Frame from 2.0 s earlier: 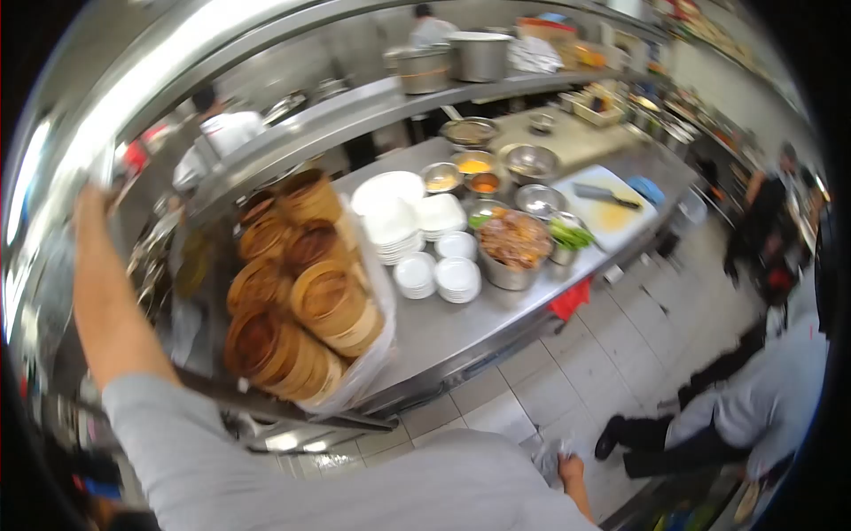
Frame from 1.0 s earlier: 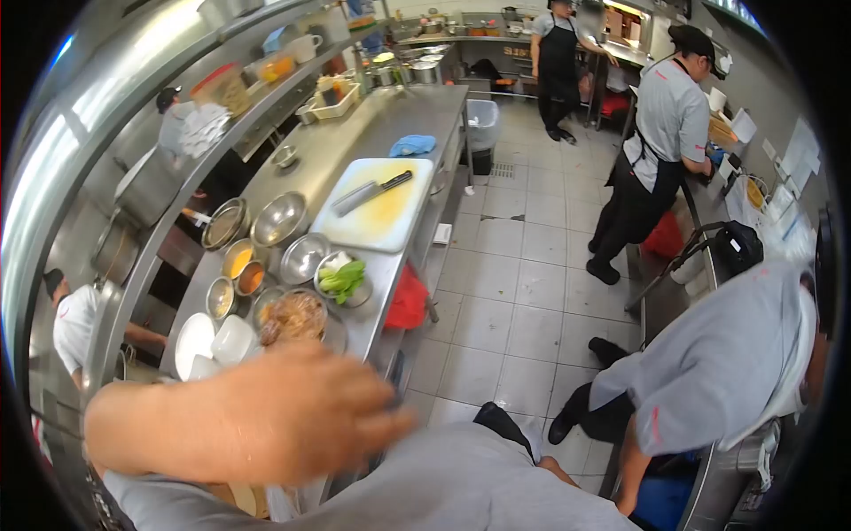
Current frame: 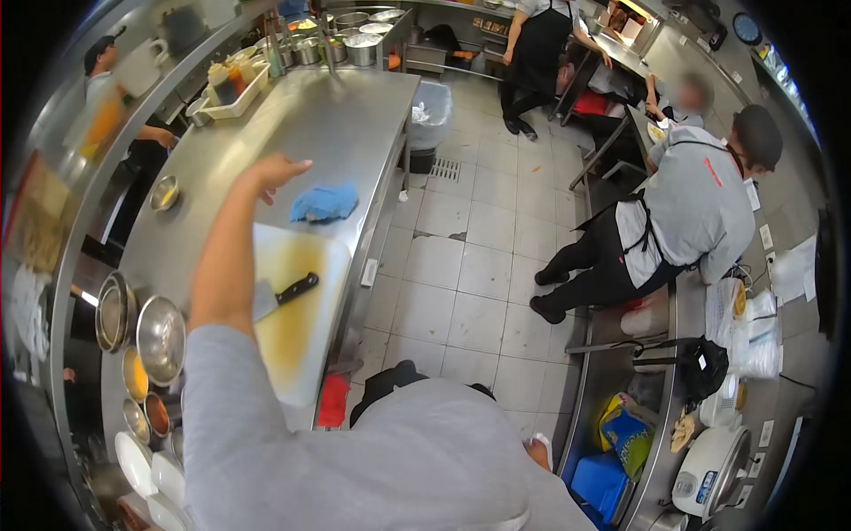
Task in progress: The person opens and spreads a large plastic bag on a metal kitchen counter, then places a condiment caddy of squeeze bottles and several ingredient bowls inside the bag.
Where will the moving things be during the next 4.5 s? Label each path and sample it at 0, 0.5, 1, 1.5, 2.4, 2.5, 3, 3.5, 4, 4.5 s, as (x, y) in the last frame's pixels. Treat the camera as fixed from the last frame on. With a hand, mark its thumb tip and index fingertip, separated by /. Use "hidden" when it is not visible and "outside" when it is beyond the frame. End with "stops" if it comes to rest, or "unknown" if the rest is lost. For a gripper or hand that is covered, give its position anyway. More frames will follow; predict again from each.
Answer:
large translucent plastic bag: (543, 447) (552, 321) (544, 216) (508, 156) (492, 37) (484, 28) (462, 63) (459, 41) (445, 25) (437, 18)
blue cleaning cloth: (324, 203) (361, 209) (358, 191) (412, 76) (387, 64) stops
left hand: (311, 165)/(293, 171) (384, 224)/(368, 182) (380, 191)/(355, 167) (418, 78)/(413, 67) (464, 33)/(470, 51) (467, 30)/(475, 45) (455, 48)/(452, 51) (449, 35)/(442, 41) (450, 23)/(439, 21) (459, 26)/(454, 27)
right hand: (521, 440)/(527, 442) (532, 331)/(538, 335) (531, 200)/(535, 202) (520, 160)/(527, 165) (469, 47)/(460, 43) (470, 41)/(461, 36) (475, 63)/(471, 76) (458, 37)/(452, 33) (465, 26)/(454, 35) (454, 20)/(450, 20)

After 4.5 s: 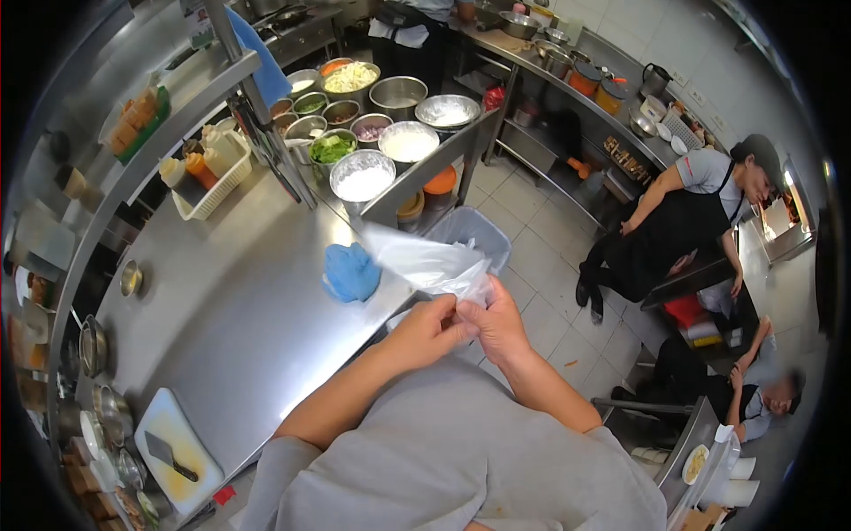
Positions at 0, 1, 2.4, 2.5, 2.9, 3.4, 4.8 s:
large translucent plastic bag: (432, 265) (441, 281) (479, 250) (473, 246) (397, 340) (416, 353) (340, 463)
left hand: (464, 321)/(460, 306) (443, 296)/(393, 255) (360, 255)/(367, 249) (333, 261)/(344, 256) (391, 308)/(402, 306) (439, 331)/(448, 327) (301, 469)/(284, 468)
right hand: (462, 297)/(467, 275) (508, 305)/(492, 306) (622, 277)/(617, 269) (655, 311)/(631, 282) (443, 337)/(435, 319) (506, 300)/(492, 294) (381, 444)/(366, 420)

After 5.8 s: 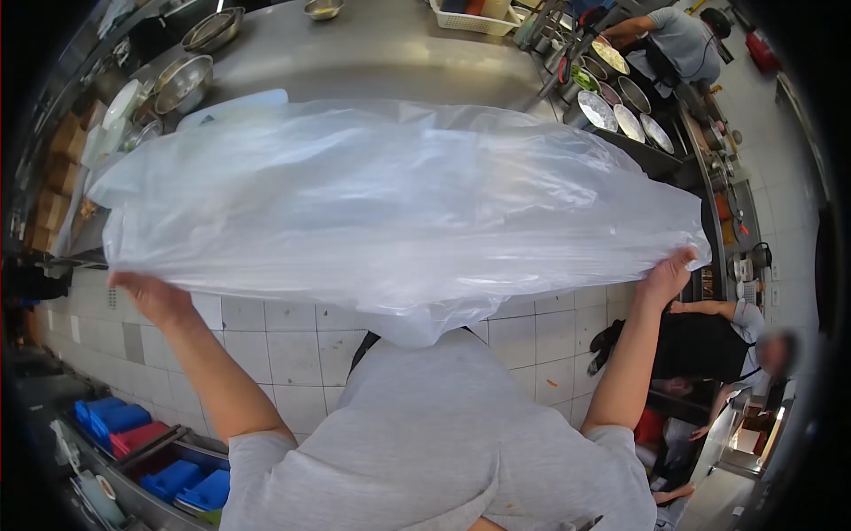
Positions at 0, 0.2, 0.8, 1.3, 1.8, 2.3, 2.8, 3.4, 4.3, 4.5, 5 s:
large translucent plastic bag: (406, 212) (452, 231) (495, 269) (394, 296) (359, 356) (192, 423) (297, 355) (139, 390) (175, 309) (158, 284) (443, 133)
left hand: (105, 282)/(126, 231) (81, 324)/(89, 258) (449, 297)/(446, 300) (320, 294)/(329, 290) (246, 421)/(240, 414) (138, 494)/(143, 494) (382, 433)/(380, 431) (239, 489)/(237, 489) (100, 406)/(96, 394) unknown
right hand: (694, 249)/(669, 236) (717, 292)/(702, 251) (575, 267)/(583, 267) (462, 278)/(456, 268) (507, 241)/(501, 241) (224, 254)/(217, 232) (402, 284)/(404, 274) (249, 265)/(246, 256) (323, 90)/(330, 94) (594, 24)/(569, 23) (553, 277)/(562, 282)

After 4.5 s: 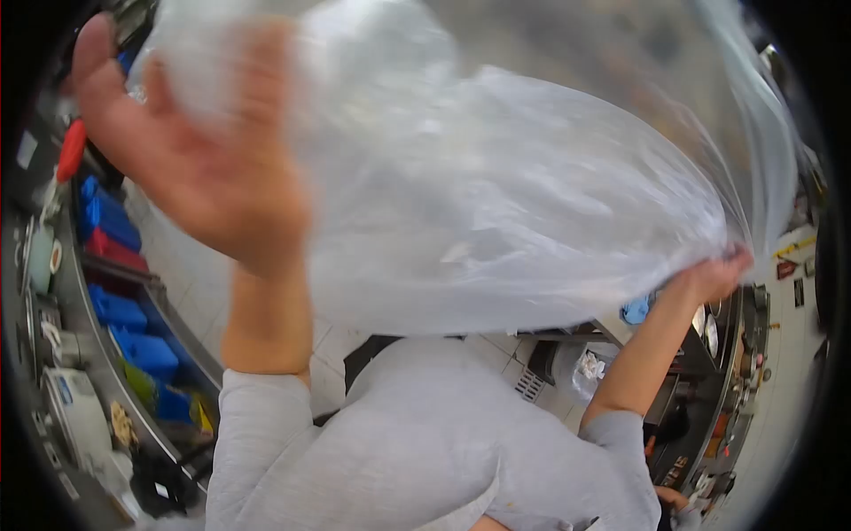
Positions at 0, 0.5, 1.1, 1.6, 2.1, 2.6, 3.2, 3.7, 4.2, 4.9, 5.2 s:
large translucent plastic bag: (479, 179) (596, 241) (649, 237) (612, 200) (589, 186) (597, 168) (604, 197) (585, 185) (581, 176) (584, 181) (593, 187)
left hand: (278, 70)/(170, 35) (490, 257)/(501, 238) (597, 101)/(600, 105) (487, 176)/(492, 160) (531, 178)/(527, 159) (432, 103)/(426, 82) (517, 135)/(522, 129) (477, 161)/(452, 132) (462, 78)/(475, 97) (468, 118)/(462, 103) (518, 123)/(524, 132)
right hand: (741, 246)/(729, 236) (585, 394)/(587, 403) (685, 318)/(683, 313) (629, 340)/(628, 342) (628, 277)/(620, 271) (669, 309)/(677, 305) (635, 267)/(674, 268) (628, 266)/(652, 248) (658, 258)/(642, 254) (650, 292)/(660, 289) (647, 258)/(640, 247)

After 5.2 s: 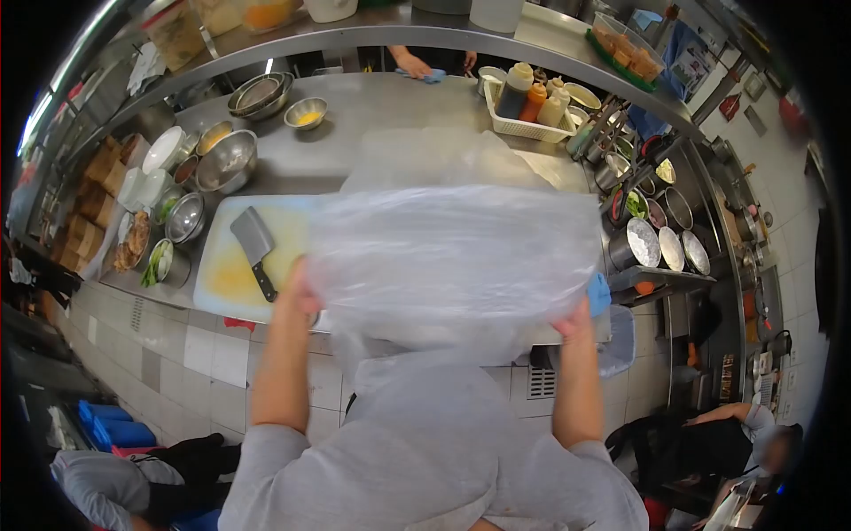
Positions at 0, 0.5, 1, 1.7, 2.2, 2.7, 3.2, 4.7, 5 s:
large translucent plastic bag: (449, 252) (437, 255) (448, 247) (425, 252) (424, 254) (399, 255) (402, 242) (403, 257) (425, 270)
left hand: (321, 245)/(339, 241) (272, 288)/(248, 245) (315, 225)/(331, 219) (270, 286)/(261, 244) (299, 277)/(290, 264) (247, 268)/(233, 224) (220, 244)/(213, 228) (246, 295)/(235, 259) (318, 326)/(328, 269)
right hand: (565, 278)/(552, 266) (604, 310)/(610, 291) (566, 272)/(559, 263) (592, 308)/(610, 280) (592, 301)/(600, 282) (607, 293)/(621, 275) (630, 253)/(638, 246) (599, 267)/(614, 248) (527, 331)/(560, 318)

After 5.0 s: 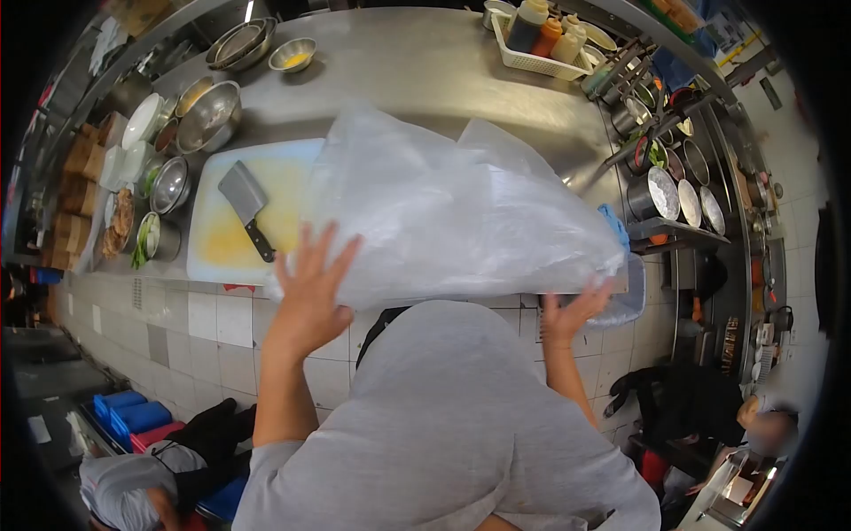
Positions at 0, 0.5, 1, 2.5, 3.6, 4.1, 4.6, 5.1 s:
large translucent plastic bag: (445, 219) (480, 220) (453, 220) (449, 214) (469, 214) (452, 208) (431, 210) (417, 199)
left hand: (323, 292)/(329, 225) (391, 278)/(429, 227) (228, 215)/(203, 198) (328, 272)/(307, 212) (265, 173)/(261, 143) (446, 217)/(455, 207) (430, 146)/(427, 141) (400, 220)/(381, 194)
right hand: (553, 283)/(589, 272) (479, 291)/(473, 255) (498, 309)/(499, 295) (566, 254)/(583, 218) (645, 191)/(649, 145) (483, 263)/(468, 229) (464, 314)/(464, 296) (473, 192)/(500, 180)

